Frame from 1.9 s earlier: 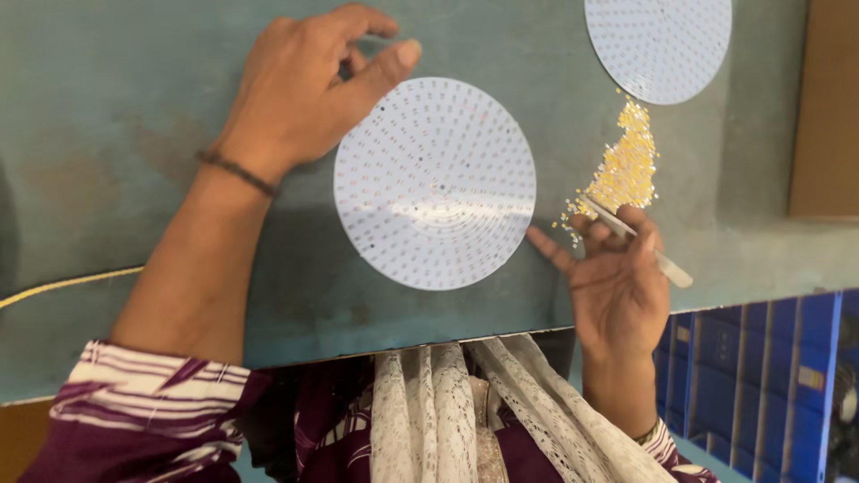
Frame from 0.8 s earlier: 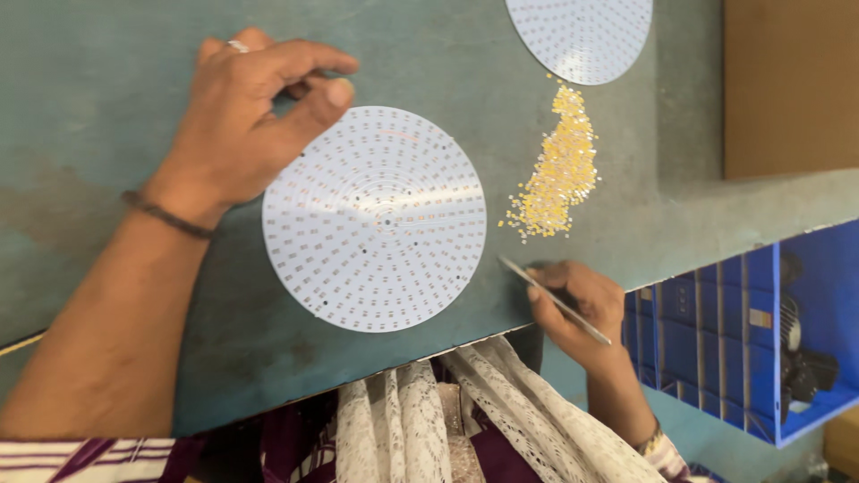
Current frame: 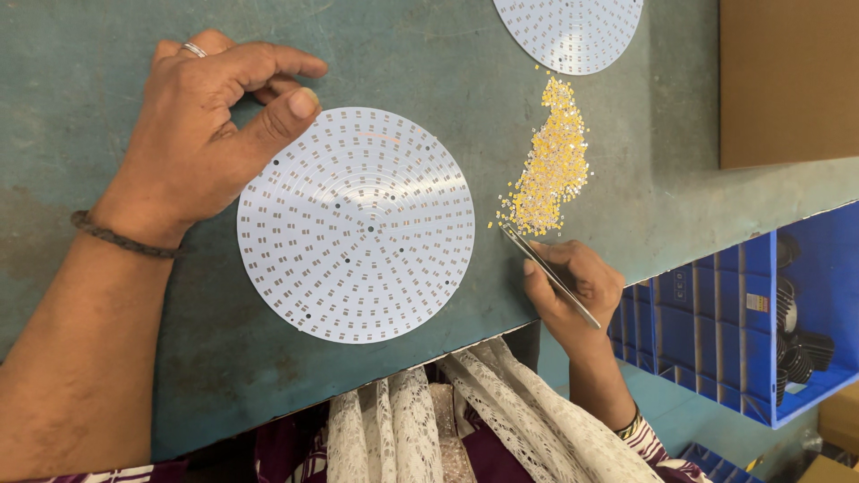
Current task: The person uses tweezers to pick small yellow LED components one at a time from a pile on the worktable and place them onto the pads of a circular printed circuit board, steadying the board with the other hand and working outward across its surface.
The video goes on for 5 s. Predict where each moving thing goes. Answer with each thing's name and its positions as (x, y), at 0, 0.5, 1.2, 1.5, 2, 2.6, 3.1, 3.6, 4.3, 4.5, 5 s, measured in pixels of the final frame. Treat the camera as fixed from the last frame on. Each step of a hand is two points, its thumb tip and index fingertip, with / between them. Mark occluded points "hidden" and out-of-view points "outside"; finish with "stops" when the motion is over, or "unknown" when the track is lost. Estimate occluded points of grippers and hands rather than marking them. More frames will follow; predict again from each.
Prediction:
metal tweezers: (552, 278) (500, 310) (455, 331) (491, 343) (587, 302) (547, 294) (532, 291) (543, 287) (511, 313) (465, 324) (463, 306)
round white circuit board: (357, 225) (357, 225) (357, 225) (357, 225) (358, 266) (356, 254) stops
small yellow LED chip: (503, 227) (430, 268) (387, 285) (378, 266) stops
small yellow LED chip: hidden hidden hidden hidden hidden hidden hidden (490, 234) (442, 268) (399, 273) (386, 269)
left hand: (321, 115)/(316, 84) (332, 149)/(317, 107) (349, 126)/(329, 116) (349, 120)/(333, 111) (241, 105)/(268, 126) (326, 149)/(329, 100) (325, 146)/(327, 107) (324, 150)/(325, 107) (314, 143)/(312, 107) (335, 140)/(329, 100) (336, 139)/(330, 100)
right hand: (528, 256)/(542, 255) (474, 291)/(485, 288) (425, 316)/(441, 315) (454, 320)/(471, 312) (586, 301)/(570, 292) (520, 268)/(530, 266) (507, 275)/(523, 271) (521, 265)/(534, 264) (484, 293)/(494, 290) (438, 307)/(455, 309) (433, 295)/(449, 290)

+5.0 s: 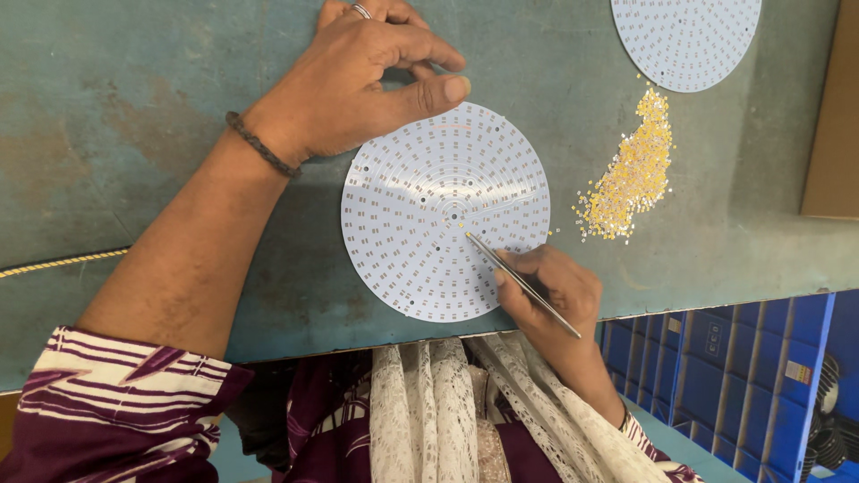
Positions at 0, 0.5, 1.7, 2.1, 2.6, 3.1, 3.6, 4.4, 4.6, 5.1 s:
metal tweezers: (525, 286) (600, 293) (595, 290) (592, 296) (526, 263) (509, 273) (501, 251) (620, 257) (612, 250) (604, 245)
small yellow LED chip: hidden hidden (550, 231) (544, 237) (466, 206) (456, 213) (444, 197) stops
left hand: (462, 103)/(453, 69) (443, 107)/(437, 77) (455, 109)/(449, 71) (449, 107)/(440, 76) (466, 106)/(457, 69) (467, 99)/(457, 67) (471, 99)/(460, 64) (444, 113)/(441, 77) stops
right hand: (497, 269)/(514, 268) (583, 271)/(592, 269) (573, 270)/(590, 275) (565, 267)/(581, 272) (498, 240)/(510, 239) (483, 253)/(493, 248) (470, 237)/(483, 226) (603, 230)/(611, 231) (587, 222)/(598, 220) (576, 217)/(590, 211)

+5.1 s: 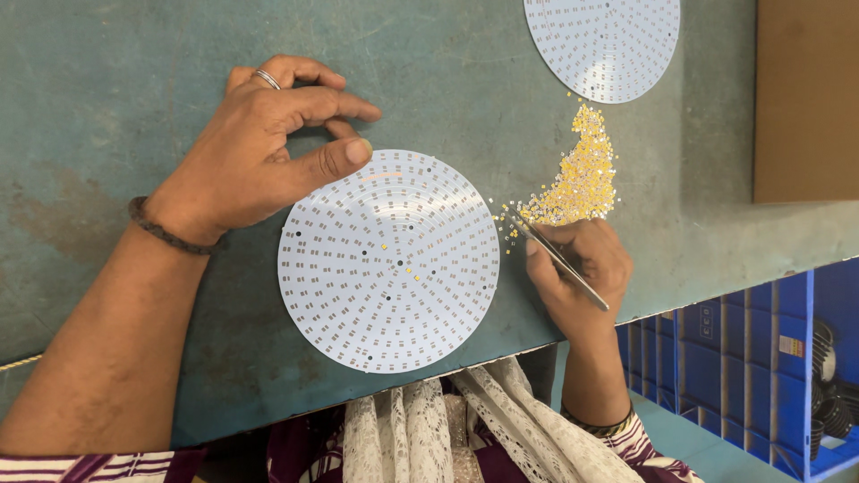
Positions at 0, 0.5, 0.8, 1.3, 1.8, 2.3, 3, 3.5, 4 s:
metal tweezers: (562, 266) (556, 265) (553, 267) (508, 322) (505, 308) (579, 274) (569, 272) (566, 277) (560, 274)
small yellow LED chip: hidden hidden (497, 221) (429, 287) stops
right hand: (532, 240)/(544, 233) (530, 242)/(540, 237) (529, 248)/(540, 239) (476, 312)/(493, 306) (474, 303)/(485, 292) (550, 252)/(555, 247) (539, 250)/(550, 241) (538, 257)/(546, 248) (535, 258)/(544, 247)

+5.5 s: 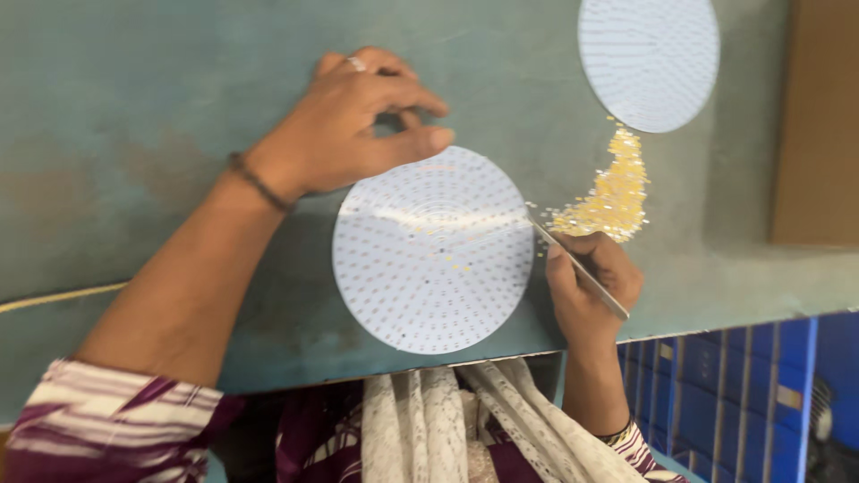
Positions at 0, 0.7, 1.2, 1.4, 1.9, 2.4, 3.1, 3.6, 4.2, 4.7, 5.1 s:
metal tweezers: (581, 270) (588, 284) (583, 280) (578, 310) (518, 327) (591, 314) (535, 337) (573, 331) (591, 328) (582, 318) (524, 351)
small yellow LED chip: (530, 219) (419, 232) stops
small yellow LED chip: hidden hidden hidden hidden hidden hidden hidden hidden (533, 266) (533, 267) (471, 299)
right hand: (558, 242)/(561, 242) (564, 261)/(575, 255) (564, 262)/(574, 261) (547, 285)/(563, 289) (490, 305)/(508, 309) (570, 288)/(579, 286) (506, 319)/(520, 316) (545, 299)/(553, 302) (568, 304)/(582, 306) (555, 300)/(570, 295) (496, 330)/(513, 328)

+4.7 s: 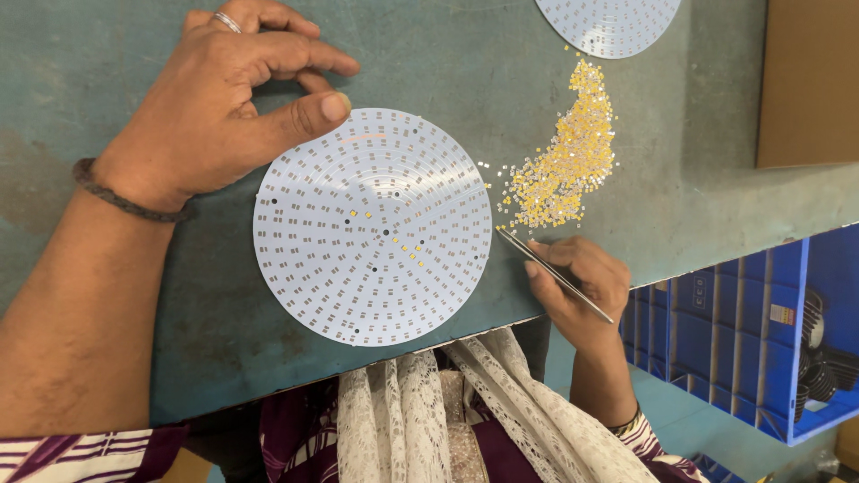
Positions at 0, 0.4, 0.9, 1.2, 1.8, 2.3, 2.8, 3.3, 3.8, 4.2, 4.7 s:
metal tweezers: (557, 276) (496, 321) (525, 318) (557, 281) (508, 303) (534, 297) (560, 281) (558, 279) (590, 231) (553, 264) (511, 270)
small yellow LED chip: (499, 228) (430, 275) stops
small yellow LED chip: hidden hidden hidden (504, 227) (437, 261) stops
left hand: (347, 120)/(344, 73) (360, 105)/(349, 66) (355, 110)/(350, 66) (352, 112)/(349, 70) (362, 105)/(351, 68) (357, 112)/(345, 74) (350, 118)/(347, 71) (356, 115)/(349, 70) (356, 119)/(348, 67) (359, 114)/(352, 66) (366, 112)/(356, 66)
right hand: (527, 261)/(542, 254) (465, 303)/(482, 298) (489, 293)/(503, 285) (530, 259)/(546, 261) (478, 292)/(493, 284) (497, 279)/(508, 270) (534, 261)/(547, 260) (530, 259)/(543, 260) (618, 235)/(602, 247) (525, 256)/(528, 249) (478, 269)/(491, 258)

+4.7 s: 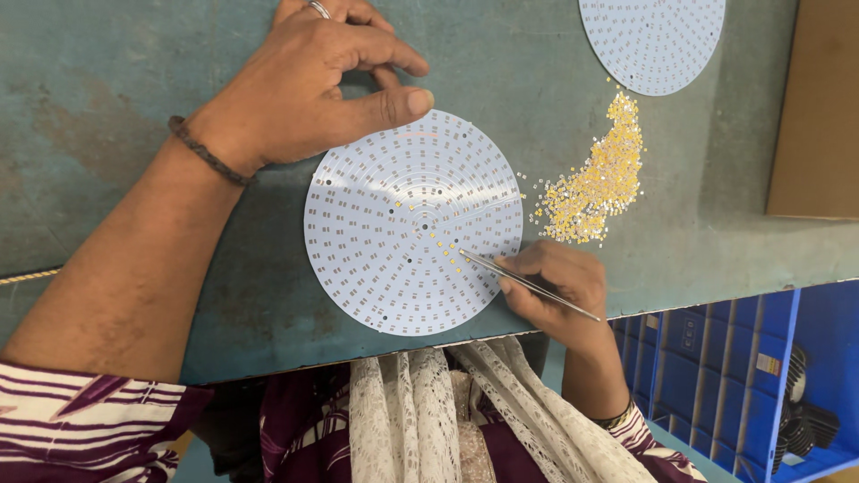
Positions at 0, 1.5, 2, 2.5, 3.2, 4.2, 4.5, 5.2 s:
metal tweezers: (530, 284) (583, 272) (544, 282) (601, 265) (593, 269) (488, 252) (593, 262) (567, 247)
right hand: (498, 279)/(512, 270) (558, 254)/(568, 248) (510, 273)/(525, 267) (567, 244)/(574, 241) (562, 244)/(572, 244) (461, 233)/(474, 227) (561, 235)/(571, 231) (542, 230)/(556, 220)

